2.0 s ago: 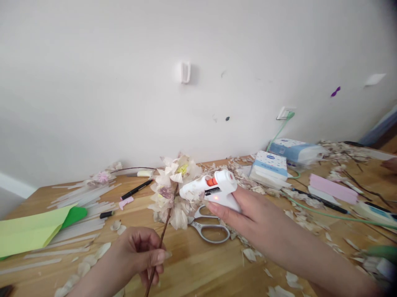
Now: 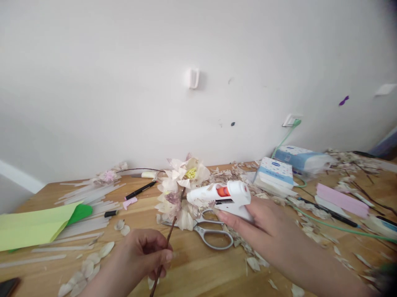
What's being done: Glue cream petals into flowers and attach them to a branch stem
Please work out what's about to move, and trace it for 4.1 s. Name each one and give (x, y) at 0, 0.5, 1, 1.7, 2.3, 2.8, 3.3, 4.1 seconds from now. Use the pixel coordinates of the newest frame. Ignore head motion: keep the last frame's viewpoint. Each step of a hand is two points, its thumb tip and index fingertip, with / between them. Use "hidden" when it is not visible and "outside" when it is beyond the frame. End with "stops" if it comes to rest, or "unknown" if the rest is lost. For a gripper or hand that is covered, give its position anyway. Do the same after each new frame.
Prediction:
brown branch with cream flowers: (182, 193) (182, 193) (180, 194) (188, 203) (164, 184) (147, 179) (170, 192) (136, 167)
white hot glue gun: (223, 196) (224, 197) (274, 193) (267, 183) (222, 234) (185, 274) stops
left hand: (176, 253)/(167, 263) (178, 251)/(168, 261) (176, 247)/(169, 263) (177, 252)/(173, 270) (166, 223)/(169, 229) (154, 206)/(158, 211) (166, 225)/(165, 236) (149, 198)/(153, 198)
right hand: (220, 210)/(238, 228) (221, 211)/(229, 220) (251, 209)/(249, 212) (251, 197)/(247, 200) unknown

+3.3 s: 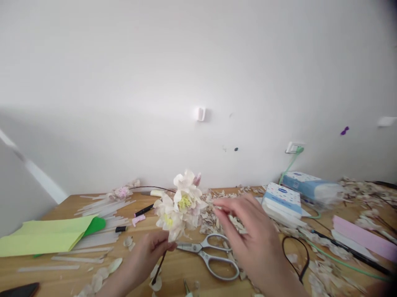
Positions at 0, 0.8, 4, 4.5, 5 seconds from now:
brown branch with cream flowers: (179, 210) (152, 184) (167, 163) (162, 164) (145, 173)
left hand: (175, 241)/(173, 254) (161, 213)/(164, 214) (175, 180)/(174, 179) (174, 181)/(171, 179) (167, 183)/(165, 182)
right hand: (223, 209)/(215, 206) (247, 205)/(247, 214) (226, 267)/(222, 265) unknown

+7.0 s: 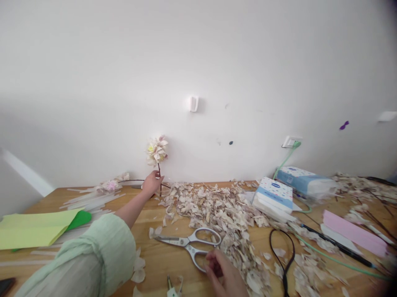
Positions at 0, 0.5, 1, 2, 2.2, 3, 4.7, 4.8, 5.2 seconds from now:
brown branch with cream flowers: (158, 155) (157, 156) (141, 162) (162, 157) (165, 156) (152, 156) hidden hidden (162, 159)
left hand: (162, 176)/(160, 173) (155, 180)/(153, 177) (162, 173)/(159, 171) unknown

